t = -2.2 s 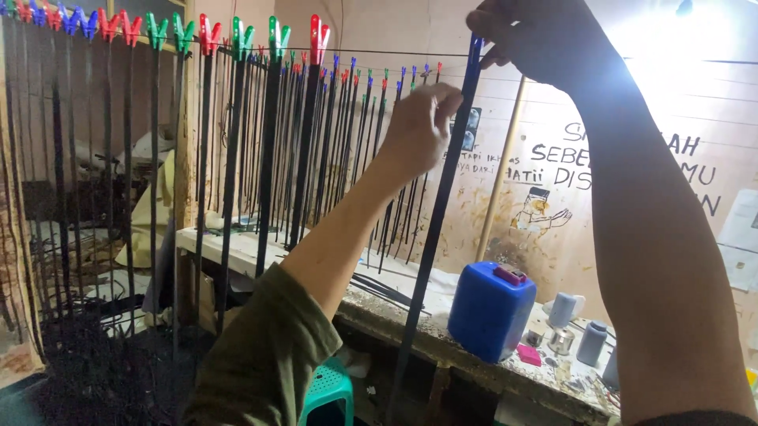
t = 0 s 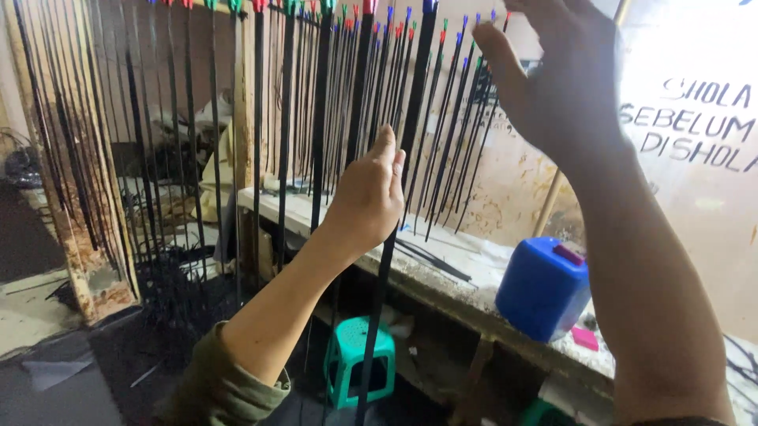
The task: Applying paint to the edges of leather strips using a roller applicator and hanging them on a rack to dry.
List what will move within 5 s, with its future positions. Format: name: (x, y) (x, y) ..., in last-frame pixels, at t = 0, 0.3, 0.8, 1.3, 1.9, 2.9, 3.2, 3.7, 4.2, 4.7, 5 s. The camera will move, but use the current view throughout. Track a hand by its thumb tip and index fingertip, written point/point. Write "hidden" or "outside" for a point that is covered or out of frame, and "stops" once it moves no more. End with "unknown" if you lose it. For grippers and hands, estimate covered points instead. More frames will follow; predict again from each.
black leather strip: hidden hidden hidden (408, 255) (408, 255) (408, 255) (402, 254) (428, 227) (434, 222) (448, 225) (454, 231)
left hand: (398, 170)/(388, 130) (414, 278)/(403, 223) outside (565, 416)/(566, 421) (515, 324)/(517, 325) (469, 275)/(469, 277) (466, 269)/(466, 270) (473, 241)/(474, 236) (483, 236)/(488, 232) (469, 194)/(469, 195) (475, 220)/(475, 222)

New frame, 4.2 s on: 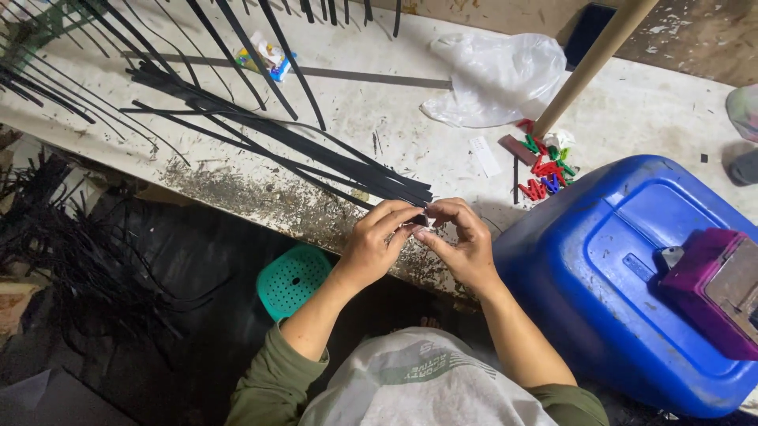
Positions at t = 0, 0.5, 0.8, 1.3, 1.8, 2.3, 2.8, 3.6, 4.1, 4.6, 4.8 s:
black leather strip: (278, 159) (323, 147) (344, 157) (327, 142) (324, 140) (324, 217) (384, 205) (470, 215) (470, 220) stops
left hand: (411, 224)/(422, 210) (303, 137)/(309, 133) (374, 190)/(375, 187) (321, 126)/(316, 135) (382, 170)/(391, 171) (470, 232)/(503, 210) (642, 250)/(643, 247) (748, 258)/(743, 256) (746, 259)/(745, 257) (726, 252)/(744, 257) (720, 250)/(741, 256)
right hand: (417, 232)/(428, 209) (438, 252)/(440, 236) (445, 261)/(450, 248) (477, 286)/(483, 271) (471, 262)/(474, 247) (528, 290)/(528, 291) (704, 287)/(686, 262) outside outside outside outside

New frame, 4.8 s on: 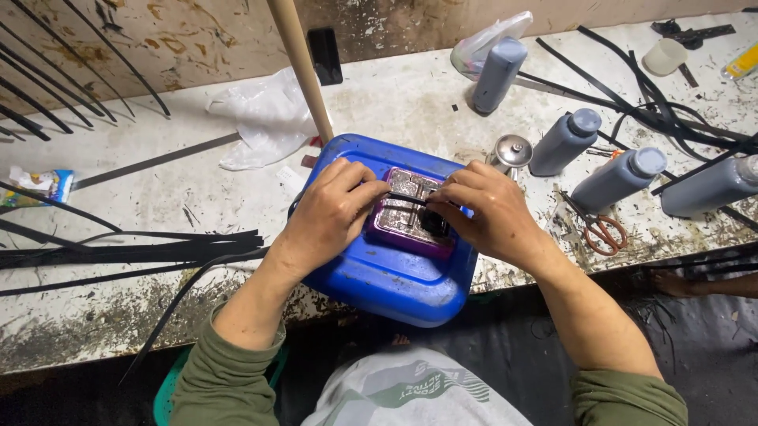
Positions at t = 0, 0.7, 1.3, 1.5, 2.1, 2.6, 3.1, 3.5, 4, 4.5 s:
black leather strip: (216, 262) (210, 255) (250, 241) (256, 234) (276, 221) (282, 215) (285, 208) (293, 193) (306, 187) (308, 187)
left hand: (375, 194)/(385, 192) (388, 200)/(398, 198) (415, 203)/(432, 204) (421, 202)/(434, 202) (419, 209)/(427, 210) (420, 206)/(424, 206) (419, 209)/(426, 212) stops
right hand: (431, 202)/(434, 203) (445, 209)/(447, 210) (453, 213)/(453, 206) (444, 207)/(448, 206) (492, 227)/(492, 228) (527, 241)/(527, 240) (443, 208)/(448, 211) (484, 222)/(484, 226) (502, 226)/(501, 218) (445, 209)/(449, 210)

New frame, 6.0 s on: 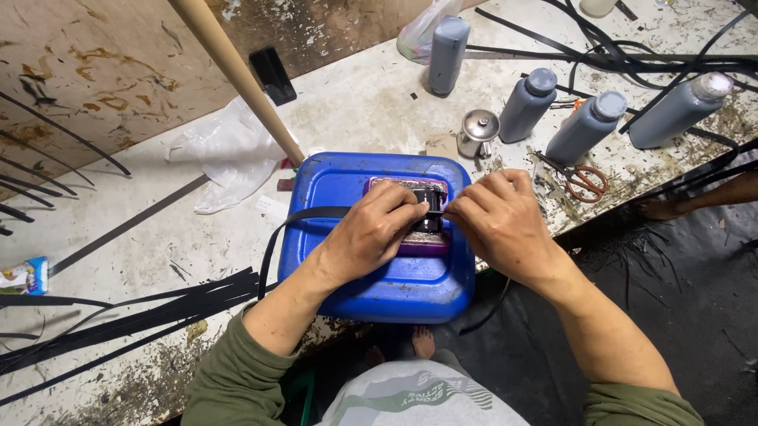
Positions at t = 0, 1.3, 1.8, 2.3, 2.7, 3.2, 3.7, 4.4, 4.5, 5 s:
black leather strip: (326, 212) (457, 219) (445, 216) (436, 216) (463, 222) (491, 229) (499, 228) (438, 217) (448, 217) (511, 224)
right hand: (450, 209)/(456, 211) (529, 231)/(531, 233) (467, 220)/(466, 210) (450, 211)/(456, 216) (488, 222)/(490, 224) (517, 233)/(519, 232) (517, 237)/(519, 231) (449, 212)/(455, 214) (461, 213)/(466, 215) (529, 227)/(531, 226)

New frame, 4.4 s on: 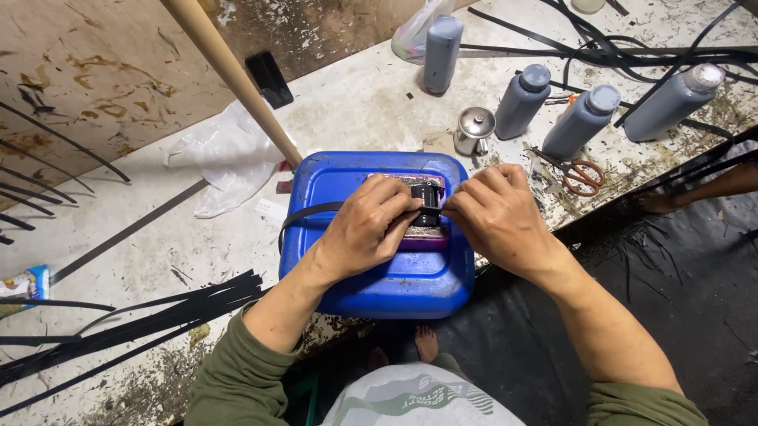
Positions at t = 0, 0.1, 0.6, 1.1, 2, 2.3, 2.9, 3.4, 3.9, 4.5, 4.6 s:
black leather strip: (436, 211) (446, 211) (509, 216) (502, 216) (446, 209) (473, 211) (506, 216) (430, 203) (460, 208) (471, 205) (442, 205)
right hand: (446, 206)/(453, 207) (459, 206)/(463, 208) (527, 219)/(528, 217) (530, 234)/(537, 225) (460, 205)/(463, 206) (493, 209)/(493, 209) (525, 223)/(531, 219) (434, 202)/(437, 200) (478, 205)/(480, 208) (478, 210)/(478, 203) (456, 209)/(455, 199)

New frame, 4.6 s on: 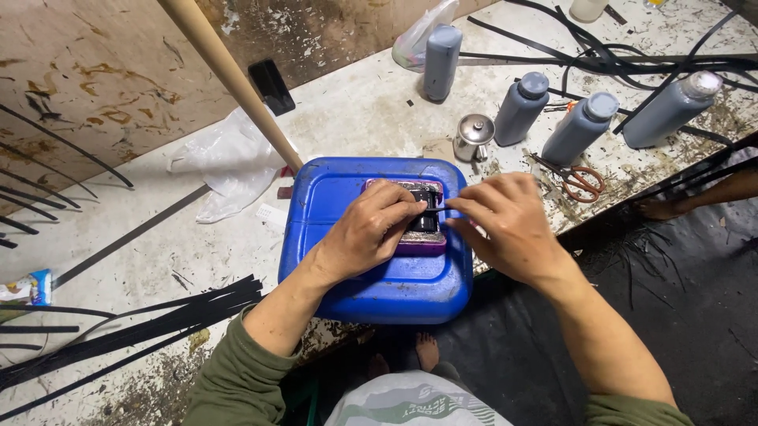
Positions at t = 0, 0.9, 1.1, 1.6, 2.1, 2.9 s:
black leather strip: (441, 209) (455, 211) (460, 213) (473, 219) (481, 232) (517, 293)
left hand: (412, 215)/(422, 215) (401, 221)/(421, 211) (405, 221)/(427, 212) (413, 226)/(432, 197) (467, 243)/(457, 249) (515, 295)/(503, 316)
right hand: (455, 213)/(454, 204) (478, 207)/(478, 211) (486, 209)/(486, 212) (497, 217)/(494, 221) (502, 244)/(503, 246) (527, 307)/(533, 311)

